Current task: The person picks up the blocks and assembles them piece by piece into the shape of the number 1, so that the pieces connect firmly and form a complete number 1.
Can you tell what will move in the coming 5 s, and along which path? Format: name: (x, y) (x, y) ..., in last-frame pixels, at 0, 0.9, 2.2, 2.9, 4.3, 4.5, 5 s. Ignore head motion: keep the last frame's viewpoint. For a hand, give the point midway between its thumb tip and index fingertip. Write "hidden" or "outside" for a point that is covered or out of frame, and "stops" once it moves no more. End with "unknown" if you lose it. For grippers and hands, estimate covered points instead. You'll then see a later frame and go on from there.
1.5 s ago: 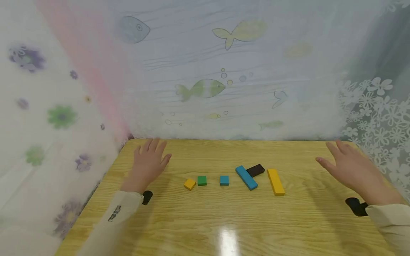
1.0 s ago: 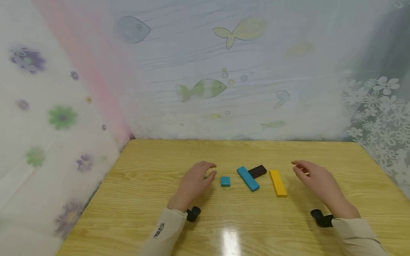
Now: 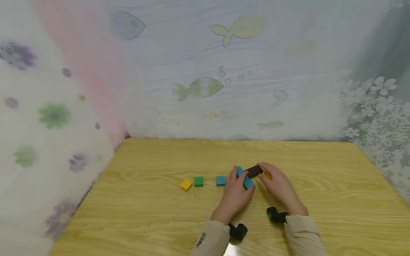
long blue block: (246, 178) (253, 193) (238, 214) (230, 215) (230, 219) (231, 221) (231, 223)
dark brown block: (253, 171) (254, 175) (252, 187) (249, 187) (249, 188) (244, 192) (239, 197)
left hand: (248, 178) (247, 189) (231, 213) (224, 214) (224, 218) stops
right hand: (257, 169) (252, 175) (247, 183) (243, 184) (242, 185) (238, 188) (233, 193)

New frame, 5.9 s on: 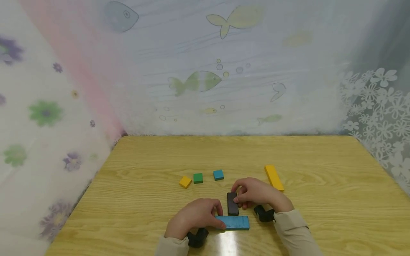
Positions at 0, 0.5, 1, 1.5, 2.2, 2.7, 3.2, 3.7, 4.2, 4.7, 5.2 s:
right hand: (231, 197) (230, 198) (232, 200) (231, 201) (230, 198) (232, 199) (232, 199) (232, 196) (238, 188) (248, 175) (262, 161)

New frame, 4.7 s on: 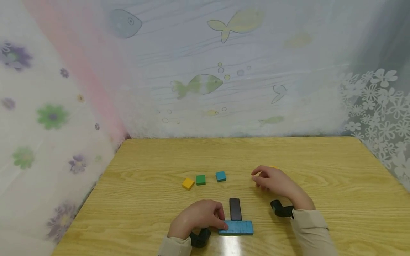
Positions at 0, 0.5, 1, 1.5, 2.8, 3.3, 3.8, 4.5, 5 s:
long yellow block: (276, 179) (276, 179) (276, 179) (275, 180) (271, 179) (269, 181) (266, 181) (261, 181) (255, 181)
right hand: (250, 176) (263, 162) (271, 164) (268, 169) (266, 172) (264, 174) (262, 175) (258, 173) (252, 173)

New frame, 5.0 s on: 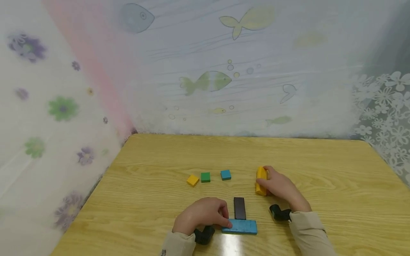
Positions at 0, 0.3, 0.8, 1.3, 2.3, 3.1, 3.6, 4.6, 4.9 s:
long yellow block: (261, 181) (261, 179) (261, 176) (259, 177) (249, 179) (245, 180) (244, 181) (240, 182) (240, 182)
right hand: (258, 173) (258, 171) (258, 169) (257, 169) (247, 170) (242, 172) (240, 172) (238, 174) (237, 174)

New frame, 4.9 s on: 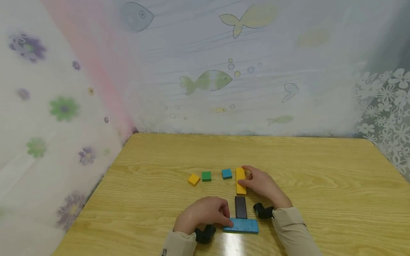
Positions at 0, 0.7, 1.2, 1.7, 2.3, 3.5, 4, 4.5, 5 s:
right hand: (238, 173) (236, 175) (235, 176) (235, 176) (236, 176) (237, 178) (237, 177) (240, 170) (234, 163)

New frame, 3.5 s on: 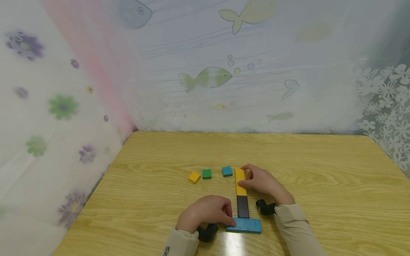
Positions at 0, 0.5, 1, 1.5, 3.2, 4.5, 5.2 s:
small blue square block: (227, 171) (227, 171) (227, 171) (227, 171) (227, 173) (243, 164) (242, 163)
right hand: (237, 175) (238, 174) (241, 168) (235, 161) (226, 173) (242, 163) (242, 161)

